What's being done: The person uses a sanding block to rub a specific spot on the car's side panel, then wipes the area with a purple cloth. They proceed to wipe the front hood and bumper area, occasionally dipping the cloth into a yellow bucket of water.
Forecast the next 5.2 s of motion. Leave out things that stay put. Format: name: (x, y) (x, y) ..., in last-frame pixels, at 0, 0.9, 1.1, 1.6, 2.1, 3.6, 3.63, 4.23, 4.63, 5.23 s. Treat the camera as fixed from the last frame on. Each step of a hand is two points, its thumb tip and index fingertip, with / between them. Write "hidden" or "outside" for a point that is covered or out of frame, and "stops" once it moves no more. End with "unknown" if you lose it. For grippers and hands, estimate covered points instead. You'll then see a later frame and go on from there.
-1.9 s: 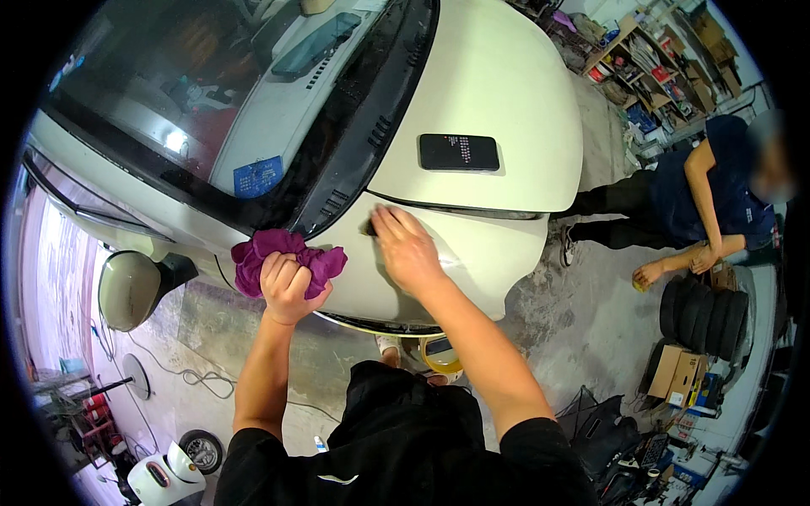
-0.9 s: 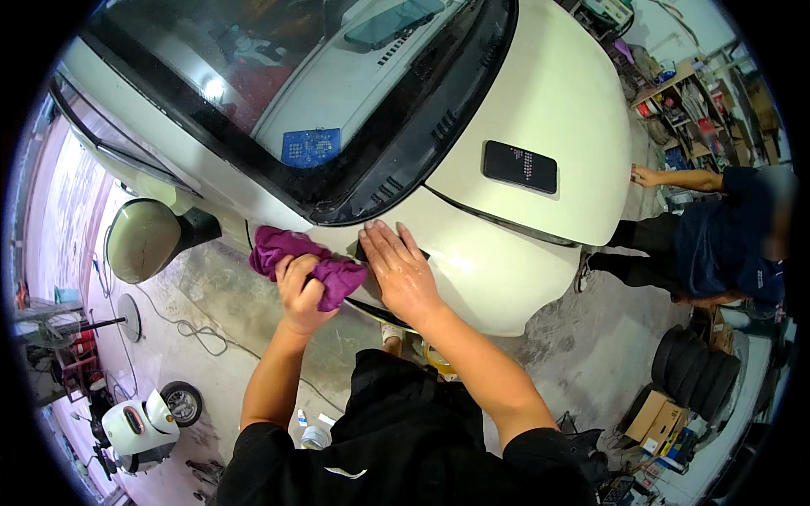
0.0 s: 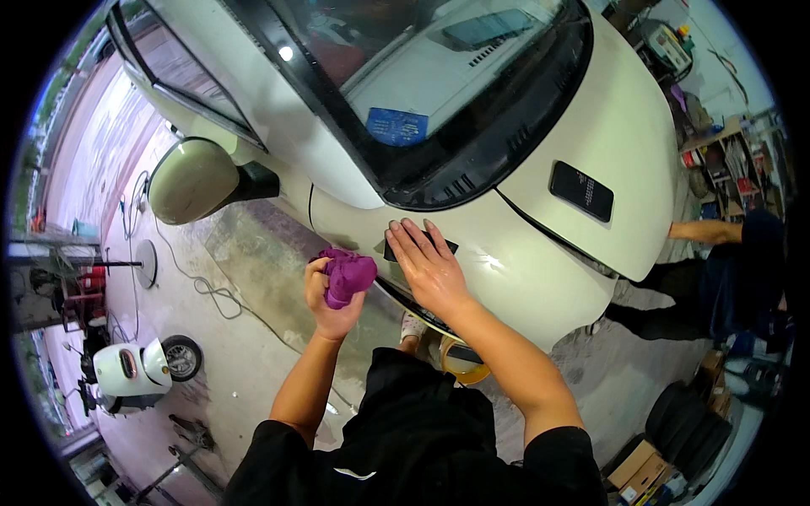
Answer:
purple cloth: (347, 276) (313, 242) (314, 246) (317, 248) (319, 252) (330, 255) (333, 254) (335, 249) (338, 236) (339, 225)
black sanding block: (418, 248) (362, 216) (369, 218) (363, 210) (363, 210) (390, 227) (385, 225) (420, 220) (432, 249) (428, 240)
left hand: (356, 280)/(336, 271) (304, 235)/(289, 225) (303, 239)/(287, 229) (311, 244)/(296, 233) (310, 248)/(297, 235) (318, 246)/(313, 231) (319, 246)/(314, 230) (324, 240)/(319, 223) (328, 225)/(317, 210) (329, 204)/(323, 187)
right hand: (407, 261)/(390, 228) (353, 227)/(341, 194) (360, 231)/(347, 198) (356, 224)/(341, 189) (358, 225)/(340, 191) (404, 243)/(374, 218) (399, 242)/(369, 217) (426, 234)/(400, 211) (418, 258)/(412, 225) (399, 234)/(414, 209)

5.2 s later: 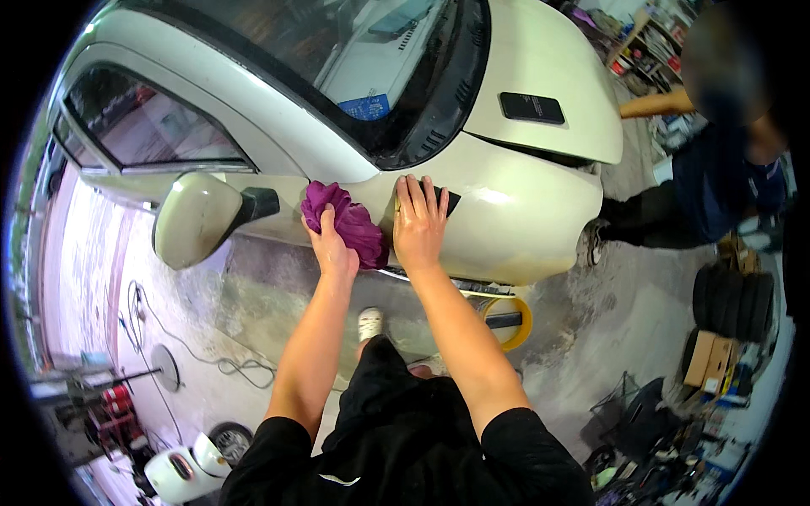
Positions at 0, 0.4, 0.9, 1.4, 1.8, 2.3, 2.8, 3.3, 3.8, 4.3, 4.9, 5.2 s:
purple cloth: (344, 223) (305, 223) (297, 214) (284, 207) (276, 208) (295, 213) (345, 194) (387, 190) (436, 168) (448, 165) (501, 176) (491, 170)
black sanding block: (427, 200) (406, 210) (388, 219) (383, 219) (407, 209) (511, 209) (512, 187) (456, 163) (483, 225) (504, 185) (558, 187) (529, 176)
left hand: (329, 205)/(318, 197) (297, 216)/(289, 195) (291, 210)/(283, 184) (278, 203)/(269, 175) (272, 207)/(266, 177) (288, 211)/(280, 178) (340, 191)/(324, 154) (384, 181)/(358, 146) (448, 154)/(439, 122) (458, 157)/(455, 128) (509, 183)/(520, 161) (499, 174)/(497, 148)
right hand: (400, 207)/(404, 178) (384, 207)/(397, 180) (375, 211)/(390, 185) (365, 212)/(385, 187) (390, 196)/(412, 175) (482, 192)/(499, 177) (475, 173)/(484, 158) (442, 167)/(444, 150) (467, 225)/(484, 200) (494, 189)/(500, 169) (552, 186)/(550, 167) (518, 176)/(517, 163)

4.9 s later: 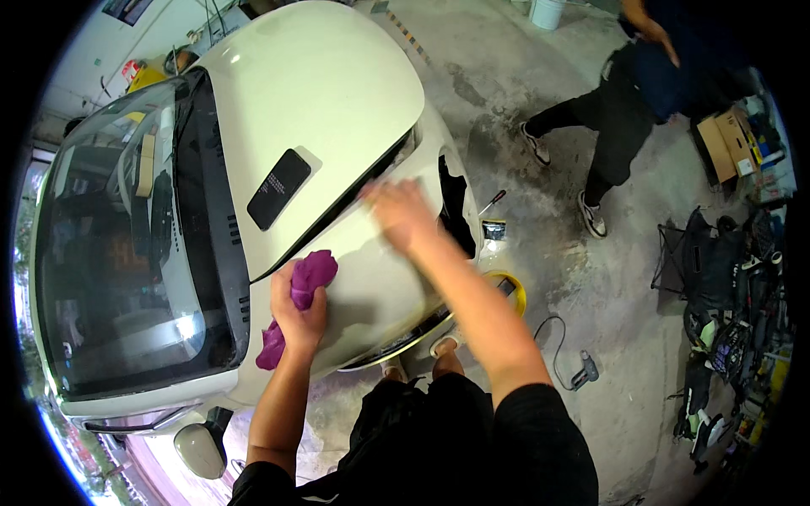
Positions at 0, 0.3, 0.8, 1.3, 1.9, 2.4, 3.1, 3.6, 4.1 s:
purple cloth: (297, 297) (293, 293) (323, 271) (333, 259) (327, 265) (328, 264) stops
black sanding block: (392, 200) (356, 222) (431, 273) (438, 187) (426, 175) (434, 164) (445, 170) (441, 218) hidden
left hand: (316, 286)/(302, 263) (304, 286)/(282, 268) (348, 261)/(344, 232) (368, 252)/(367, 220) (365, 255)/(365, 226) (371, 254)/(369, 224) (370, 248)/(371, 219) (376, 242)/(375, 212) (383, 240)/(380, 210)
right hand: (383, 209)/(368, 190) (342, 239)/(335, 223) (405, 277)/(411, 246) (425, 189)/(434, 169) (421, 172)/(425, 162) (429, 156)/(431, 148) (434, 184)/(433, 165) (419, 227)/(436, 204) (413, 239)/(425, 216)

